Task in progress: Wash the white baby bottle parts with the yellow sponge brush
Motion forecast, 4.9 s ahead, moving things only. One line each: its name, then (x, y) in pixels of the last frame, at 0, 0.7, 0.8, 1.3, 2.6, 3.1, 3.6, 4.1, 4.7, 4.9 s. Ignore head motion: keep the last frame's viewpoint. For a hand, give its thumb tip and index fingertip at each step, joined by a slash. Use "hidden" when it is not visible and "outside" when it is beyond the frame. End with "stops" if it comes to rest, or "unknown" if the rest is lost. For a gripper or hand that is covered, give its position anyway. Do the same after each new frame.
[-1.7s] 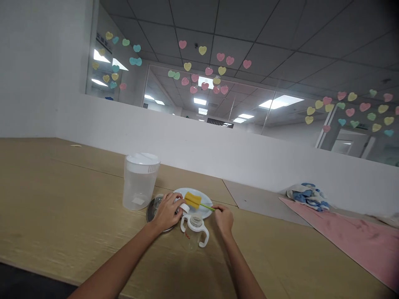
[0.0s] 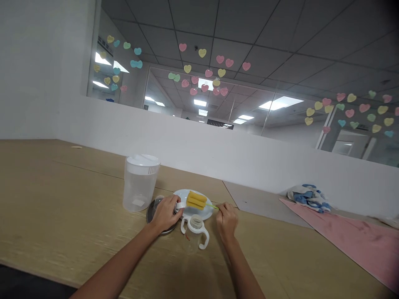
yellow sponge brush with green handle: (202, 203) (198, 200) (201, 198) (205, 197) (199, 202) (199, 204) (198, 203) (203, 195) (202, 196) (204, 193)
white bottle collar ring: (180, 205) (183, 207) (183, 206) (180, 201) (165, 196) (162, 208) (160, 213) stops
left hand: (181, 208)/(180, 205) (183, 209)/(181, 206) (183, 209)/(181, 207) (184, 204)/(179, 205) (169, 198)/(166, 191) (163, 211)/(167, 204) (160, 209)/(165, 204) (190, 236)/(195, 214) (193, 242)/(192, 214) (192, 245)/(193, 220)
right hand: (222, 211)/(215, 209) (218, 210)/(211, 204) (221, 209)/(214, 203) (224, 210)/(216, 205) (219, 212)/(212, 209) (219, 212)/(212, 208) (219, 212)/(212, 209) (217, 208)/(212, 199) stops

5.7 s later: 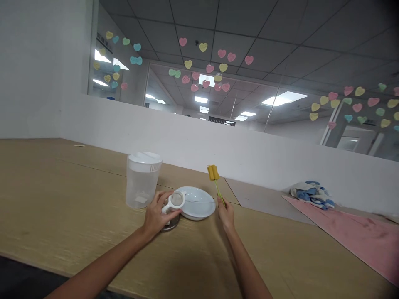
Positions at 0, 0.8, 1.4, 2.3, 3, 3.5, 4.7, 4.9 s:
yellow sponge brush with green handle: (216, 181) (194, 201) (196, 207) (188, 206) (195, 201) (216, 203) hidden hidden
clear baby bottle with white handles: (171, 205) (164, 201) (169, 204) (168, 204) (163, 197) (169, 200) (187, 223) (187, 225)
left hand: (179, 210)/(173, 194) (169, 203)/(176, 192) (172, 205)/(183, 203) (173, 207)/(182, 203) (166, 198)/(179, 194) (172, 204)/(173, 190) (188, 233)/(188, 211) (175, 208)/(176, 199)
right hand: (219, 196)/(215, 195) (210, 202)/(211, 211) (209, 205)/(211, 214) (202, 205)/(204, 216) (212, 200)/(212, 210) (222, 206)/(219, 213) (215, 202)/(213, 199) (215, 202)/(213, 200)

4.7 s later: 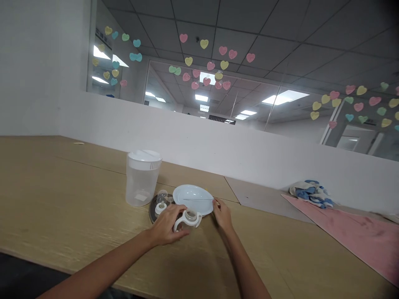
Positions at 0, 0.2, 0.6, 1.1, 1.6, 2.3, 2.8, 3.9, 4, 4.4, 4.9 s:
thin wire straw brush: (199, 199) (199, 200) (196, 199) (197, 198) (198, 200) (200, 195) (195, 195) stops
clear nipple with weighted straw: hidden hidden hidden (169, 202) (167, 201) (174, 199) (177, 199) (174, 197) (174, 197) (175, 198) (180, 196)
left hand: (187, 231)/(187, 209) (175, 206)/(176, 197) (171, 207)/(173, 208) (175, 207)/(174, 210) (168, 202)/(170, 203) (171, 199)/(175, 198) (173, 198)/(176, 199) (170, 196)/(173, 196) (170, 196)/(172, 196) (169, 196)/(173, 196) (174, 195)/(178, 194)
right hand: (214, 201)/(213, 198) (215, 200)/(213, 199) (207, 199)/(207, 196) (215, 194)/(213, 195) (217, 194)/(216, 196) (221, 194)/(220, 197) (219, 192)/(217, 192) (218, 192)/(216, 190) (218, 192)/(216, 190) (215, 193)/(213, 191) (217, 192)/(213, 192)

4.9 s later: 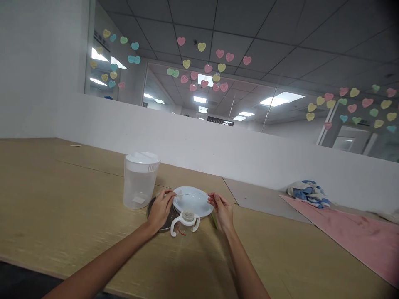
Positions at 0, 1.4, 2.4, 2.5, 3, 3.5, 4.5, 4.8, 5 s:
clear nipple with weighted straw: (178, 198) (188, 201) (188, 201) stops
left hand: (172, 197)/(176, 196) (184, 201)/(188, 201) (184, 201)/(190, 203) (184, 201)/(190, 203) (184, 202)/(190, 204) (185, 202)/(190, 205) (189, 203)/(194, 204) stops
right hand: (215, 194)/(211, 194) (217, 194)/(214, 195) (213, 195)/(210, 195) (212, 195)/(209, 195) (205, 198)/(203, 198) (201, 202)/(198, 202) (195, 204)/(191, 204) stops

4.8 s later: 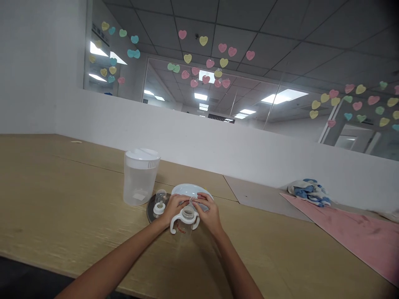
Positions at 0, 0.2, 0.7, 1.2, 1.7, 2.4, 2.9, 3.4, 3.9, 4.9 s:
thin wire straw brush: hidden hidden (195, 197) (195, 193) (199, 193) (200, 194) (199, 195) (198, 196) (200, 195) (204, 197)
clear nipple with weighted straw: (191, 202) (190, 201) (191, 198) (184, 192) (186, 192) (187, 193) (187, 195) (186, 196) (187, 195) (190, 199)
left hand: (190, 201)/(195, 201) (190, 202)/(194, 201) (189, 201)/(193, 196) (183, 198)/(181, 185) (179, 197)/(179, 188) (180, 198)/(180, 188) (182, 198)/(182, 188) (184, 199)/(183, 188) (185, 200)/(186, 189) (184, 200)/(188, 200)
right hand: (195, 202)/(192, 200) (196, 201)/(191, 200) (195, 202)/(198, 196) (209, 196)/(211, 192) (214, 195)/(215, 193) (218, 192)/(217, 191) (214, 192)/(212, 192) (210, 194)/(207, 193) (212, 194)/(208, 194) (215, 194)/(214, 199)

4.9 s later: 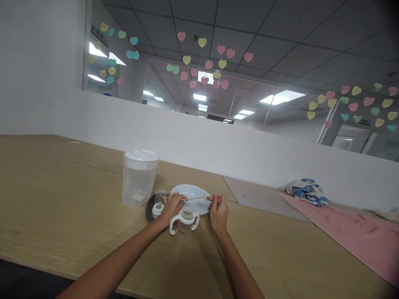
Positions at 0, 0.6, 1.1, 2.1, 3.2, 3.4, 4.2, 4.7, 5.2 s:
right hand: (214, 195)/(213, 200) (209, 194)/(207, 195) (214, 194)/(213, 199) (205, 196)/(203, 198) (211, 194)/(209, 196) stops

